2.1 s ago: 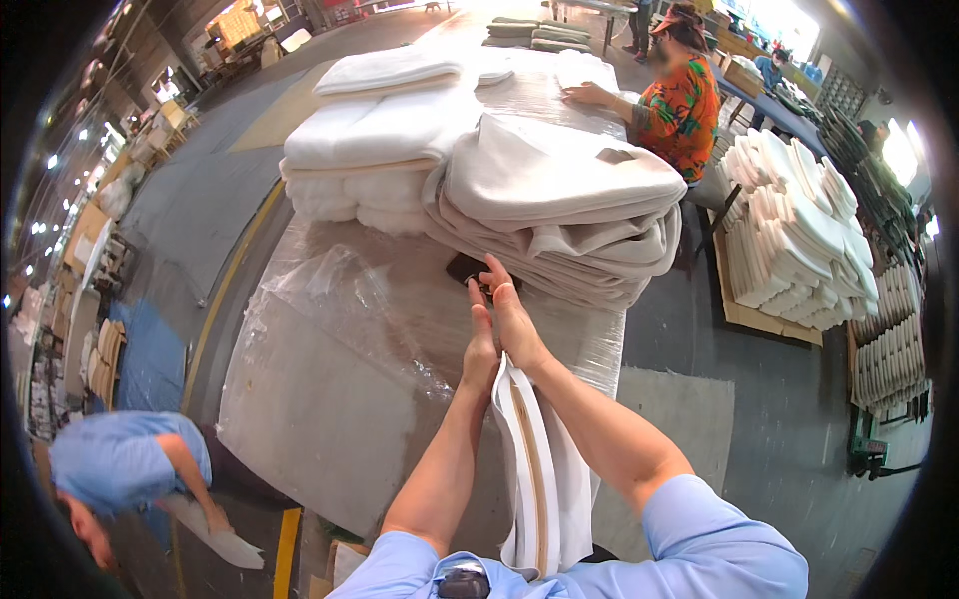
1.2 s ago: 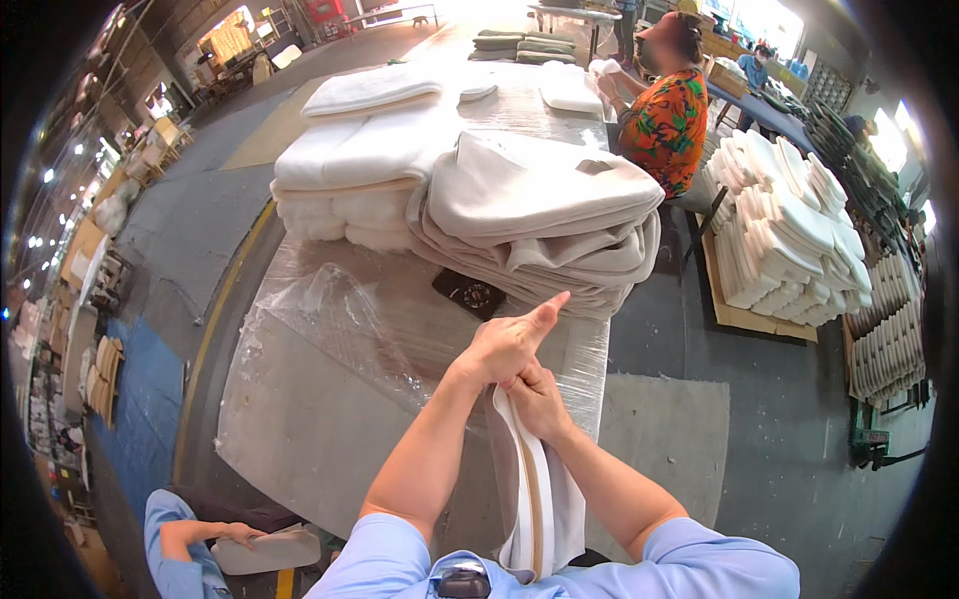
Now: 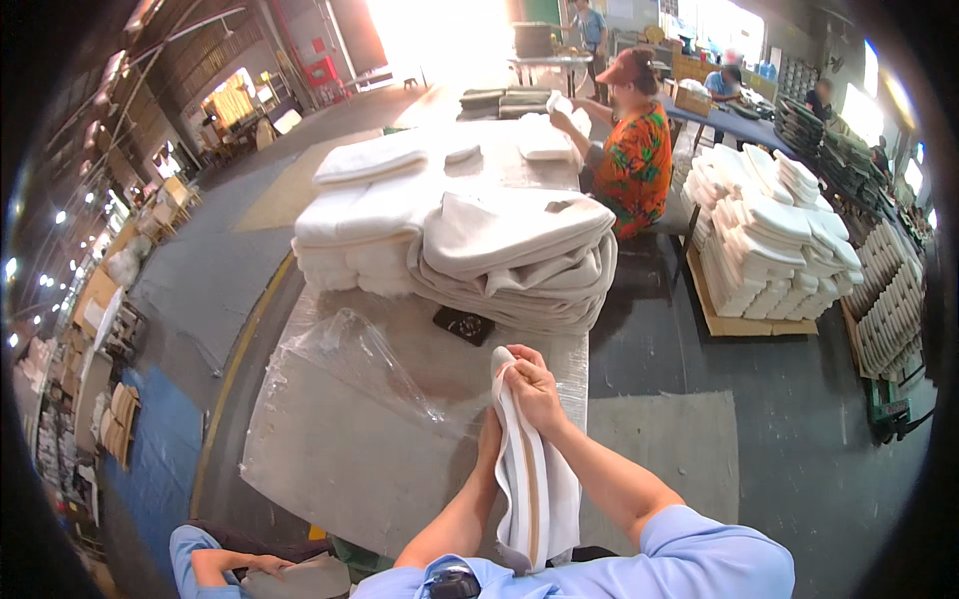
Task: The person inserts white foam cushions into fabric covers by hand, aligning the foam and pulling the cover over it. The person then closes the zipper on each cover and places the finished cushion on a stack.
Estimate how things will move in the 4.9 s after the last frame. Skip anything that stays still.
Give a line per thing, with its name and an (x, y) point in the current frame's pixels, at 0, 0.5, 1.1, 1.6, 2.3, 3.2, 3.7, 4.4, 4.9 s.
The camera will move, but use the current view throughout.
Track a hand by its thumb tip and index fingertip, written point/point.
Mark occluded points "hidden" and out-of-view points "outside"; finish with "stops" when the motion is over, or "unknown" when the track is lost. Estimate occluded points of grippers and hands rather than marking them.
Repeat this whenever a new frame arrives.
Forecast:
foam cushion in light grey fabric cover: (530, 461) (500, 499) (549, 528) (584, 452) (516, 499) (487, 475) (480, 481) (464, 416) (498, 484)
left hand: (493, 399)/(512, 393) (429, 382)/(473, 380) (496, 455)/(516, 416) (536, 466)/(542, 437) (473, 518)/(466, 464) (498, 482)/(451, 459) (431, 389)/(413, 392) (411, 369)/(393, 328) (381, 368)/(417, 372)
right hand: (506, 368)/(497, 374) (536, 598)/(509, 571) (530, 477)/(523, 449) (610, 323)/(568, 350) (490, 526)/(482, 538) (434, 354)/(416, 382) (442, 356)/(417, 365) (511, 337)/(489, 337) (440, 454)/(471, 431)

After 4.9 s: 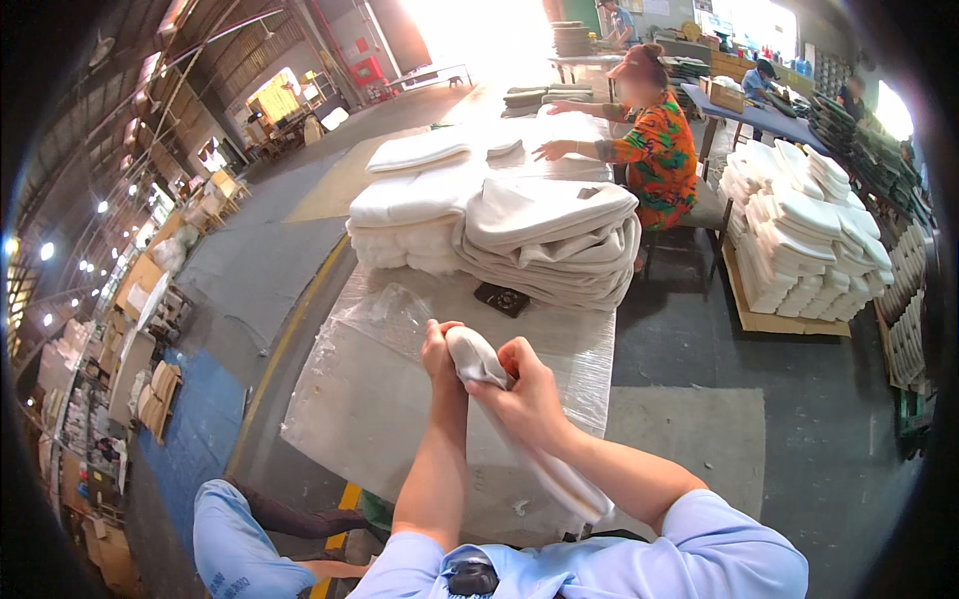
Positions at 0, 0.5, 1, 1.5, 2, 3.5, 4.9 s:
foam cushion in light grey fabric cover: (521, 427) (522, 434) (520, 420) (501, 430) (512, 423) (501, 421) (509, 417)
left hand: (428, 318)/(460, 324) (468, 337)/(475, 323) (479, 351)/(476, 321) (476, 339)/(476, 325) (476, 330)/(478, 322) (481, 323)/(482, 317) (494, 313)/(493, 308)
right hand: (471, 383)/(500, 366) (490, 360)/(500, 342) (498, 346)/(495, 328) (497, 317)/(490, 333) (500, 309)/(494, 323) (494, 304)/(492, 321) (500, 305)/(503, 309)

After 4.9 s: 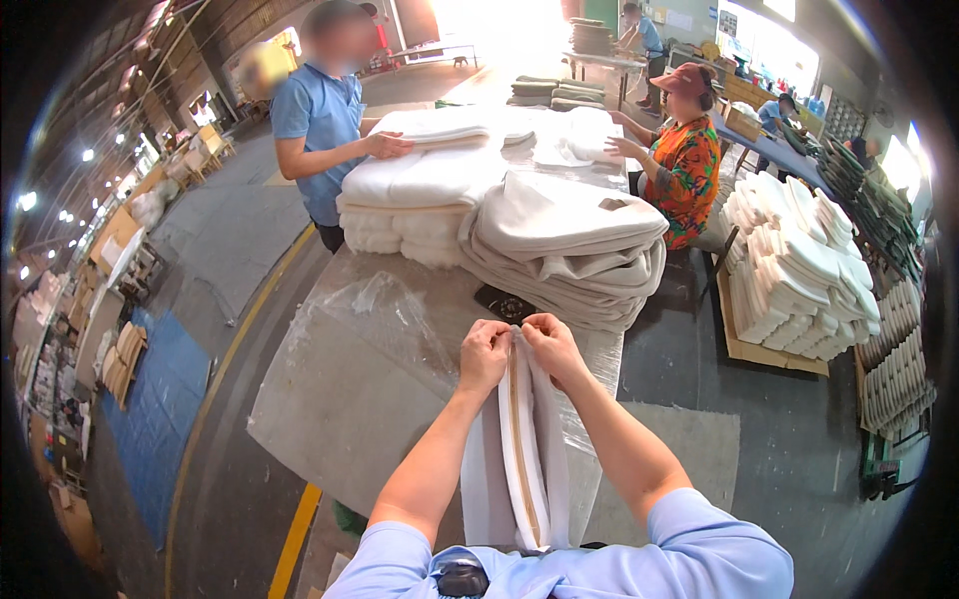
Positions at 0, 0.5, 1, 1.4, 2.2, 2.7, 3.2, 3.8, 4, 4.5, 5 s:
foam cushion in light grey fabric cover: (515, 446) (515, 450) (526, 448) (522, 456) (594, 446) (558, 490) (525, 484) (498, 526) (515, 527) (578, 474) (556, 464)
left hand: (510, 331)/(508, 325) (511, 339)/(511, 338) (511, 354)/(510, 350) (504, 359)/(506, 357) (520, 455)/(549, 362) (538, 505)/(503, 445) (502, 523)/(464, 478) outside/(386, 536) outside/(387, 529) (581, 525)/(528, 453) (574, 503)/(524, 439)
right hand: (518, 324)/(520, 328) (524, 358)/(525, 348) (529, 344)/(521, 349) (497, 340)/(494, 339) (605, 400)/(592, 374) (587, 369)/(549, 393) (587, 413)/(574, 427) (590, 453)/(570, 462) (552, 510)/(534, 474) (642, 438)/(598, 422) (618, 429)/(591, 434)

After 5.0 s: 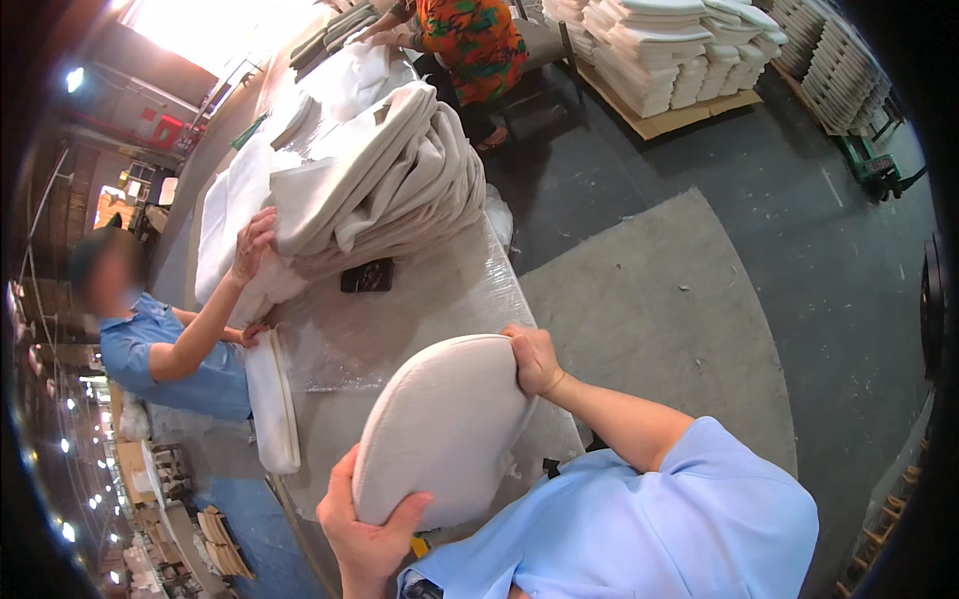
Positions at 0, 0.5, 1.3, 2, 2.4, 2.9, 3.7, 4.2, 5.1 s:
foam cushion in light grey fabric cover: (444, 430) (446, 501) (484, 478) (496, 458) (487, 438) (489, 434) (487, 415) (478, 426) (613, 586)
left hand: (434, 492)/(370, 446) (427, 588)/(380, 579) (432, 559)/(435, 541) (435, 535)/(436, 519) (466, 505)/(430, 503) (522, 454)/(479, 446) (517, 449)/(487, 436) (609, 499)/(594, 501) (701, 552)/(692, 573)
right hand: (513, 335)/(502, 347) (496, 362)/(505, 380) (485, 366)/(467, 375) (517, 363)/(499, 350) (531, 331)/(525, 312) (501, 432)/(467, 407) (502, 311)/(498, 291) (489, 343)/(491, 351) (594, 596)/(553, 598)

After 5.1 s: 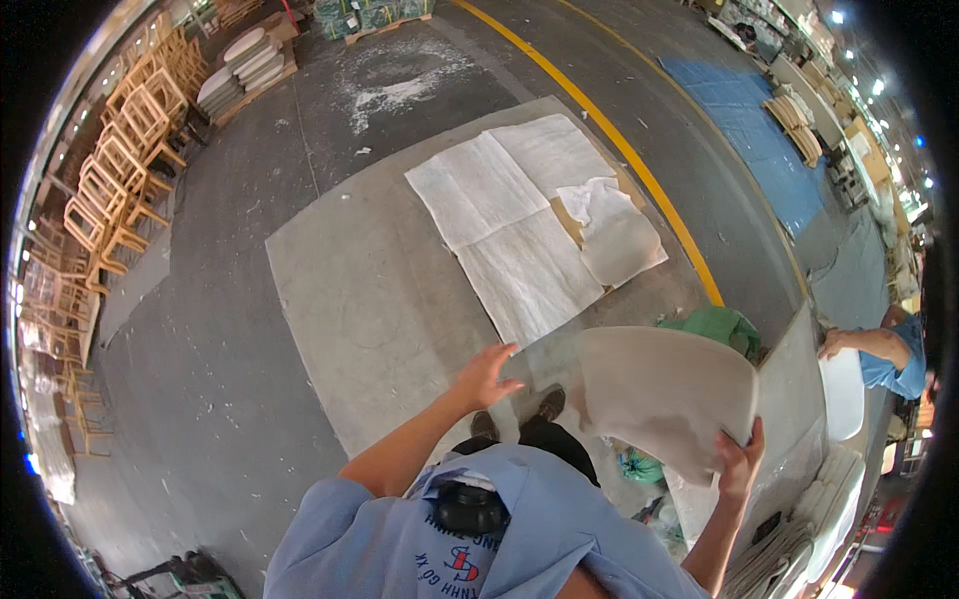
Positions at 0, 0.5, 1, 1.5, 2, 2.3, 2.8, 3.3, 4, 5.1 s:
foam cushion in light grey fabric cover: (667, 397) (596, 258) (576, 267) (550, 293) (512, 283) (510, 289) (505, 290) (506, 293) (508, 288) (543, 298)
left hand: (516, 383)/(513, 345) (557, 284)/(550, 267) (560, 274)/(548, 283) (525, 423)/(493, 414) (520, 440)/(498, 432) (517, 442)/(500, 436) (509, 437)/(495, 430) (510, 438)/(495, 432) (516, 442)/(502, 438) (515, 433)/(501, 431)
right hand: (721, 437)/(737, 412) (696, 242)/(693, 224) (631, 309)/(619, 305) (577, 315)/(581, 311) (536, 309)/(537, 307) (534, 316)/(537, 315) (534, 317)/(537, 314) (535, 324)/(535, 332) (527, 313)/(531, 314) (590, 281)/(598, 278)

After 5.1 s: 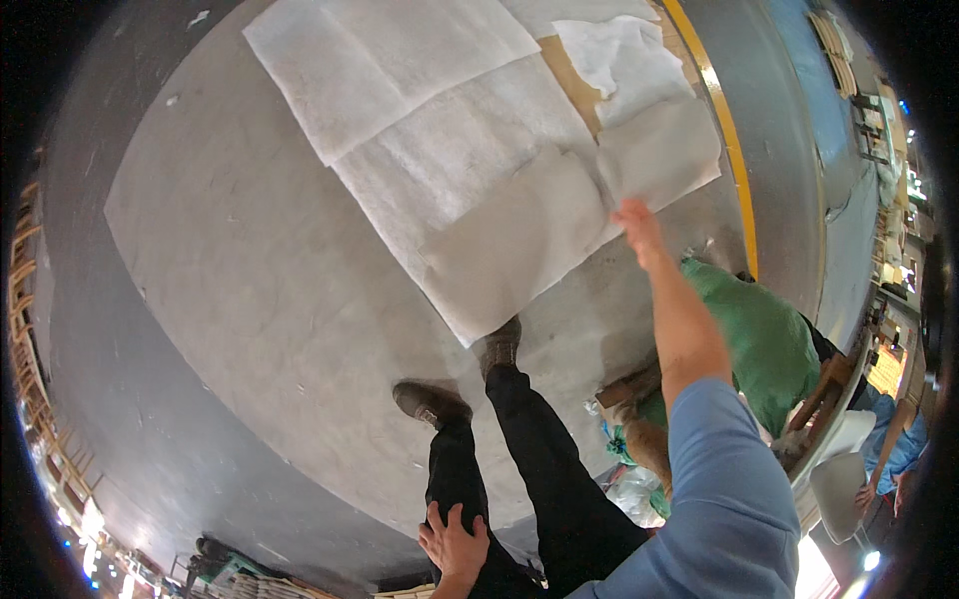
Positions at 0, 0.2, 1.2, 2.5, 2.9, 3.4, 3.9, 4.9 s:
white foam cushion: hidden hidden hidden hidden (698, 589) (698, 589) (698, 589) outside
left hand: (479, 521)/(457, 507) (480, 523)/(458, 510) (468, 521)/(447, 506) (582, 587)/(565, 565) (606, 598)/(594, 581) (657, 580)/(647, 564) (695, 571)/(684, 565) (698, 568)/(694, 556)
right hand: (608, 214)/(617, 199) (566, 280)/(571, 270) (520, 297)/(529, 299) (505, 578)/(496, 570) outside/(558, 593) outside/(624, 596) (661, 594)/(654, 582) outside

